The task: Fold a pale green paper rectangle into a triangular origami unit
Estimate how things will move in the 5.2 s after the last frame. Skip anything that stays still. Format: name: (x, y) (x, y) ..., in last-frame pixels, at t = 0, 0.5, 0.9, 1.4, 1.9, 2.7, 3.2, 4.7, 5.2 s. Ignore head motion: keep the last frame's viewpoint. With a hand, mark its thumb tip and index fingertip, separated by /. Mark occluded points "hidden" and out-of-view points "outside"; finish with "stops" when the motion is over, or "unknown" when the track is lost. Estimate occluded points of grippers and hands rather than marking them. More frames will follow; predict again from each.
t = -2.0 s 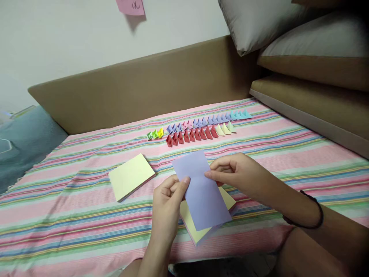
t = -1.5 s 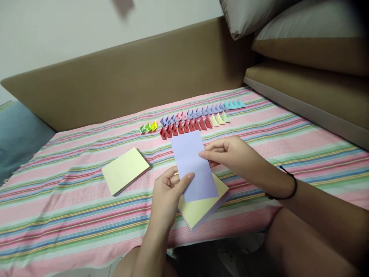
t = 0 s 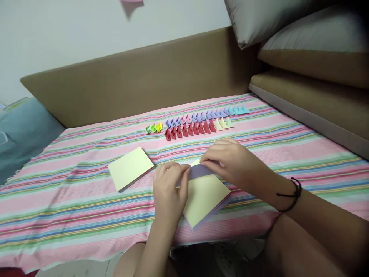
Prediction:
lavender paper sheet: (197, 172) (206, 153) (196, 162) (187, 167) (185, 168) (193, 168) (192, 169) (196, 173) (195, 160)
left hand: (189, 172)/(193, 170) (160, 164)/(163, 163) (175, 159)/(179, 160) (180, 164)/(179, 167) (181, 164)/(180, 167) (188, 166)/(180, 154) (187, 165)/(188, 156) (179, 164)/(170, 158) (194, 171)/(189, 158)
right hand: (203, 163)/(204, 170) (221, 140)/(220, 145) (208, 151)/(208, 157) (211, 160)/(214, 166) (195, 183)/(185, 160) (197, 169)/(198, 182) (197, 172)/(198, 183) (198, 168)/(192, 154) (196, 166)/(195, 146)

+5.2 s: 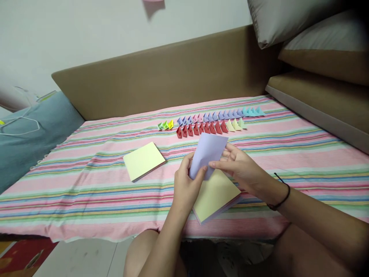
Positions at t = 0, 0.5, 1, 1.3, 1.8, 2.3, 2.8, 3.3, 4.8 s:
lavender paper sheet: (208, 156) (208, 164) (208, 174) (207, 172) (208, 176) (212, 160) (204, 166) (200, 164) (202, 160)
left hand: (206, 167)/(202, 154) (210, 173)/(213, 160) (205, 168)/(208, 168) (201, 166)/(204, 167) (203, 166)/(206, 167) (186, 162)/(190, 162) (195, 165)/(200, 165) (192, 165)/(197, 165) (200, 162)/(198, 167)
right hand: (210, 161)/(209, 143) (215, 163)/(212, 164) (211, 166)/(210, 168) (216, 161)/(214, 164) (214, 164)/(213, 167) (234, 148)/(231, 152) (219, 158)/(216, 162) (235, 145)/(230, 147) (201, 176)/(197, 150)

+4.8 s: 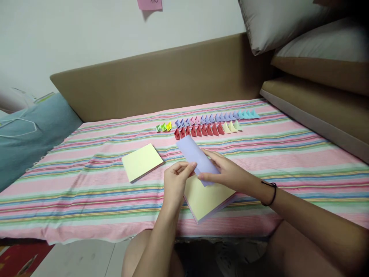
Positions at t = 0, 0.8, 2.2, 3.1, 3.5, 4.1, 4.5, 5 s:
lavender paper sheet: (198, 160) (204, 152) (183, 155) (194, 166) stops
left hand: (197, 162)/(195, 167) (188, 161)/(186, 164) (182, 159)/(175, 150) (202, 165)/(193, 163) stops
right hand: (197, 175)/(194, 151) (218, 149)/(215, 153) (202, 177)/(197, 168) (203, 171)/(201, 174) (202, 171)/(204, 177) (202, 171)/(205, 180) (203, 171)/(204, 174) (204, 171)/(201, 171)

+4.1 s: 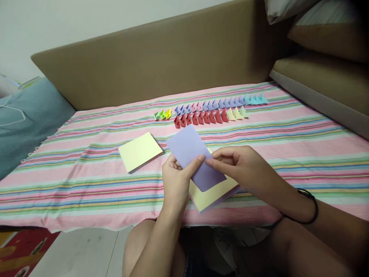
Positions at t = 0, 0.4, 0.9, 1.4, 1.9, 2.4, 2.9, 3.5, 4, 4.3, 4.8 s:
lavender paper sheet: (196, 158) (197, 158) (197, 159) (200, 161) (208, 155) (205, 159) (202, 162) (204, 159) (204, 153) (206, 148) (210, 141)
left hand: (205, 155)/(195, 152) (206, 155)/(196, 153) (207, 156)/(196, 152) (210, 159)/(199, 153) (199, 157)/(192, 155) (194, 153)/(190, 155) (185, 149)/(182, 155) (185, 148)/(187, 149) (201, 156)/(198, 164) (204, 158)/(201, 163) (212, 169)/(204, 165)
right hand: (205, 161)/(208, 171) (206, 161)/(208, 165) (207, 161)/(204, 162) (209, 158)/(210, 163) (216, 147)/(218, 156) (213, 153)/(215, 160) (213, 155)/(215, 164) (213, 152)/(215, 160) (211, 146)/(214, 151) (213, 142)/(215, 146) (219, 136)/(219, 141)

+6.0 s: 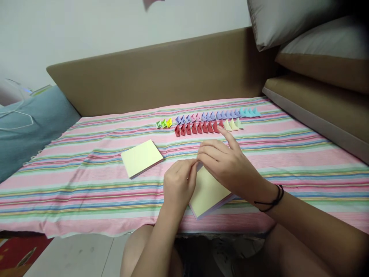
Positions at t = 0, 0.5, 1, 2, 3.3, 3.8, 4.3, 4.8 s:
lavender paper sheet: (199, 165) (203, 161) (202, 165) (203, 164) (199, 159) (203, 157) (203, 161) (201, 163)
left hand: (196, 165)/(199, 163) (195, 164)/(199, 163) (196, 163)/(201, 163) (197, 164)/(203, 162) (198, 159)/(195, 166) (200, 161)/(197, 162) (194, 161)/(191, 154) (188, 163)/(166, 150)
right hand: (205, 159)/(200, 164) (229, 140)/(223, 145) (208, 160)/(208, 165) (209, 158)/(208, 163) (199, 176)/(197, 153) (207, 158)/(199, 152) (213, 157)/(209, 155) (213, 158)/(208, 146)

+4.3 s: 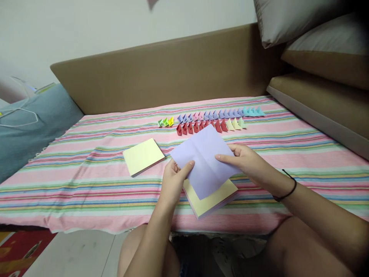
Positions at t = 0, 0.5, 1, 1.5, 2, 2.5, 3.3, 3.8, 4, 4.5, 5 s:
lavender paper sheet: (205, 161) (202, 162) (198, 160) (202, 163) (203, 164) (211, 173) (205, 153) (204, 160) (201, 166) (202, 170) (205, 168)
left hand: (196, 161)/(192, 154) (190, 163)/(168, 149) (189, 166)/(187, 157) (190, 163)/(185, 150) (199, 162)/(173, 142) (199, 176)/(192, 150) (190, 162)/(184, 150) (198, 167)/(201, 164) (198, 167)/(200, 165) (198, 167)/(201, 168) (196, 164)/(199, 166)
right hand: (215, 157)/(211, 155) (215, 158)/(210, 145) (213, 159)/(212, 153) (215, 164)/(208, 143) (206, 170)/(197, 150) (223, 175)/(210, 141) (218, 157)/(215, 144) (213, 159)/(209, 162) (208, 166)/(205, 166) (207, 163)/(206, 167) (217, 160)/(212, 155)

